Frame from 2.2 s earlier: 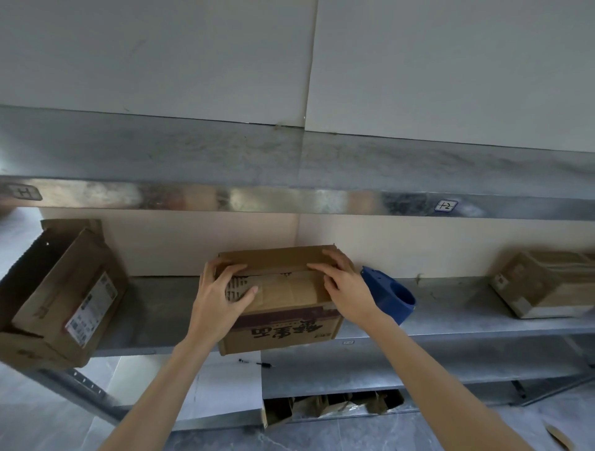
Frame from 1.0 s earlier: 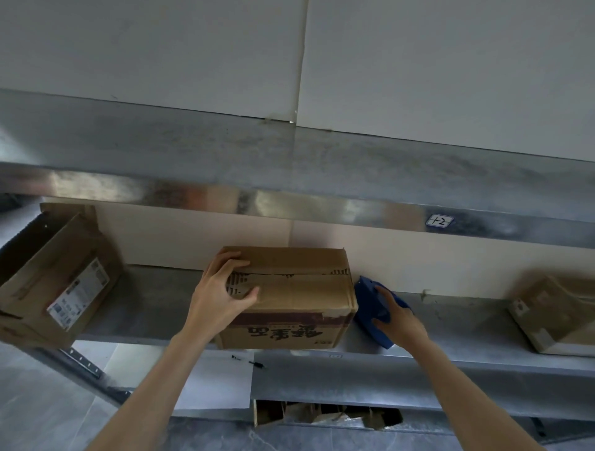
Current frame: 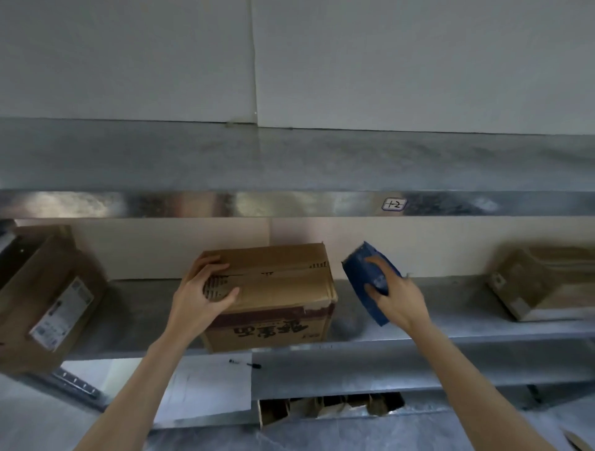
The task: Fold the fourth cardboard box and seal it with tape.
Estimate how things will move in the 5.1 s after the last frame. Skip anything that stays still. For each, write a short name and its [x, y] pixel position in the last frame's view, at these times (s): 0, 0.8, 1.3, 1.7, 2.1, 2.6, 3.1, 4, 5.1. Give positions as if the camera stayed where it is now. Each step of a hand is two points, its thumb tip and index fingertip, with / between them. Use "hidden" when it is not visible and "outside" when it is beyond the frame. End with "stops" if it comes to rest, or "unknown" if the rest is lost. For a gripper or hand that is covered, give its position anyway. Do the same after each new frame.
blue tape dispenser: [371, 281] [252, 273] [247, 272] [238, 273] [231, 298] [233, 304] [246, 289] [289, 287] [295, 287]
left hand: [238, 290]/[230, 269] [229, 293]/[224, 267] [230, 293]/[222, 271] [211, 272]/[210, 251] [204, 273]/[219, 250] [205, 281]/[222, 262] [212, 263]/[207, 249] [205, 264]/[202, 249] [181, 257]/[174, 236]
right hand: [369, 282]/[369, 256] [253, 278]/[240, 253] [244, 273]/[243, 246] [244, 271]/[234, 244] [240, 300]/[223, 272] [235, 322]/[221, 280] [252, 299]/[232, 266] [292, 299]/[271, 263] [295, 296]/[266, 261]

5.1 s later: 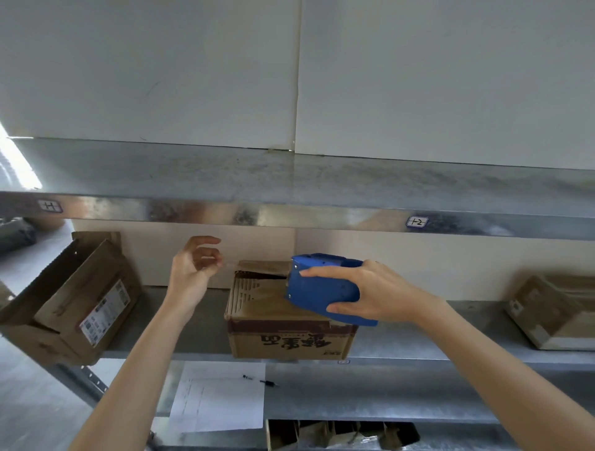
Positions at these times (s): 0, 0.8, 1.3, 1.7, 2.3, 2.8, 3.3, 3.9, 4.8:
blue tape dispenser: [330, 289] [372, 294] [371, 292] [364, 289] [363, 279] stops
left hand: [222, 263]/[220, 243] [231, 278]/[216, 245] [236, 292]/[230, 259] [237, 292]/[227, 257] [237, 294]/[221, 260] [238, 295]/[220, 259] [225, 282]/[214, 264] [229, 287]/[220, 279] [278, 277]/[267, 262]
right hand: [326, 300]/[303, 267] [361, 310]/[346, 265] [363, 302]/[351, 265] [354, 299]/[345, 262] [355, 285]/[341, 259] [360, 279]/[344, 259] [354, 279]/[339, 261] stops

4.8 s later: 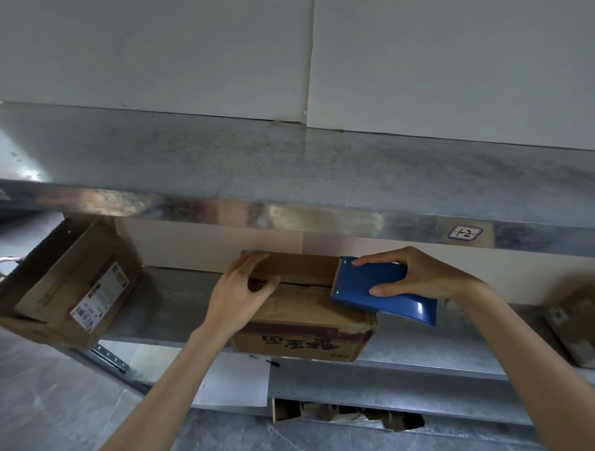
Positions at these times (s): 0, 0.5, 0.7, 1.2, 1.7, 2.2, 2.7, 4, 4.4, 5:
blue tape dispenser: [382, 289] [385, 290] [389, 287] [404, 286] [424, 286] [459, 291] [456, 296] [401, 323] [397, 317] [393, 316]
left hand: [280, 276]/[270, 255] [291, 295]/[274, 256] stops
right hand: [370, 290]/[354, 262] [375, 289]/[354, 260] [381, 289]/[358, 261] [395, 290]/[371, 259] [413, 291]/[388, 262] [447, 295]/[420, 265] [443, 302]/[417, 272] [394, 336]/[390, 293] [385, 327]/[382, 286] [385, 326]/[396, 277]

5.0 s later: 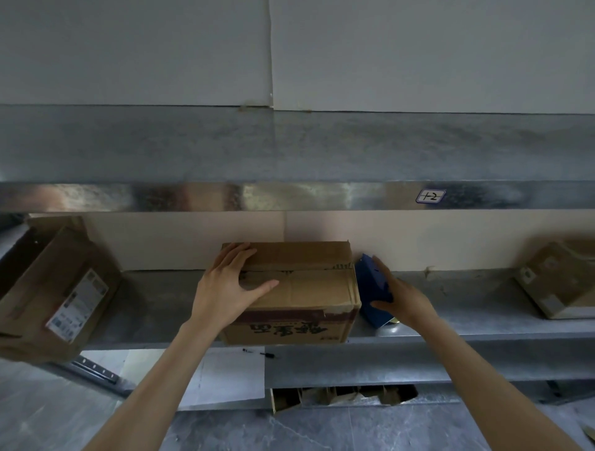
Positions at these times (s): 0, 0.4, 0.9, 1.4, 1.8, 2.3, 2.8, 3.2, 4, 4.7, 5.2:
left hand: [276, 279]/[254, 247] [273, 285]/[256, 245] [268, 281]/[259, 245] [271, 293]/[273, 254] [271, 296]/[275, 256] [266, 282]/[265, 247] [255, 268]/[250, 239] [274, 297]/[270, 250] [274, 302]/[276, 257] [270, 306]/[266, 253] [267, 303]/[266, 257]
right hand: [371, 302]/[377, 254] [319, 251]/[327, 229] [315, 255]/[324, 230] [304, 282]/[288, 258] [303, 286]/[285, 264] [308, 271]/[296, 252] [316, 261]/[319, 234] [301, 282]/[291, 253] [297, 298]/[285, 263] [300, 292]/[300, 247] [317, 263]/[318, 236]

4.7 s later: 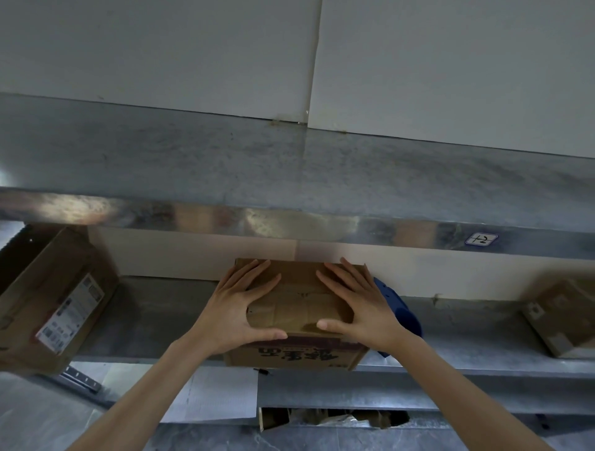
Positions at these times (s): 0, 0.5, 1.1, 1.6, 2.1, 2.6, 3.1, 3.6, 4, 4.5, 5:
brown cardboard box with maroon stripe and black characters: [297, 313] [297, 313] [298, 311] [304, 321] [316, 324] [313, 321] [303, 322] [304, 328] [305, 335] stops
blue tape dispenser: [397, 311] [397, 311] [397, 311] [397, 311] [418, 333] [405, 322] [402, 321] [421, 316] [459, 316] [445, 436] outside
left hand: [286, 334]/[281, 273] [283, 330]/[281, 277] [265, 309]/[260, 271] [269, 316]/[252, 296] [317, 330]/[275, 302] [312, 329]/[273, 301] [293, 332]/[262, 298] [298, 331]/[271, 302] [304, 344]/[283, 315] [309, 349]/[307, 315] [311, 378]/[343, 357]
right hand: [318, 320]/[317, 269] [333, 287]/[335, 258] [341, 306]/[337, 280] [342, 311]/[334, 288] [392, 309]/[384, 292] [381, 329]/[380, 292] [382, 326]/[374, 286] [400, 315]/[393, 283] [424, 306]/[415, 264] [380, 373]/[369, 323] [388, 435]/[362, 394]

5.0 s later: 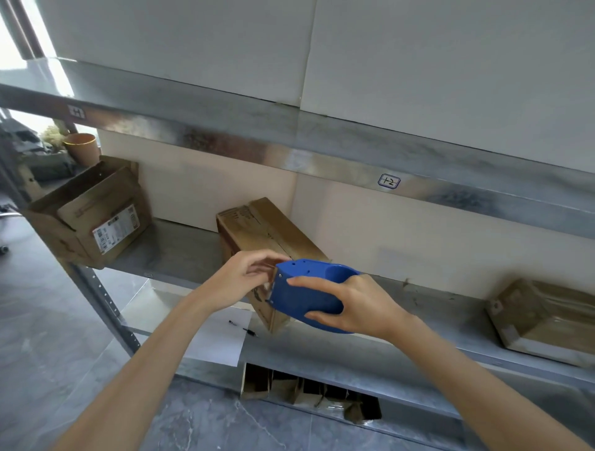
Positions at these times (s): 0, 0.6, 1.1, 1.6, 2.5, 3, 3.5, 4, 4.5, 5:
blue tape dispenser: [314, 294] [316, 294] [311, 301] [331, 298] [343, 294] [344, 296] [374, 300] [377, 297] stops
left hand: [266, 272]/[291, 260] [267, 280]/[287, 264] [263, 285]/[286, 272] [264, 281]/[267, 258] [266, 273]/[269, 254] [270, 275]/[270, 257] [251, 286]/[256, 270] [261, 290]/[270, 270] [265, 290]/[272, 271] [262, 286]/[269, 274]
right hand: [309, 312]/[294, 274] [313, 311]/[296, 273] [309, 329]/[291, 281] [329, 315]/[307, 277] [342, 316]/[319, 271] [330, 311]/[314, 266] [365, 306]/[344, 271] [367, 303]/[351, 269] stops

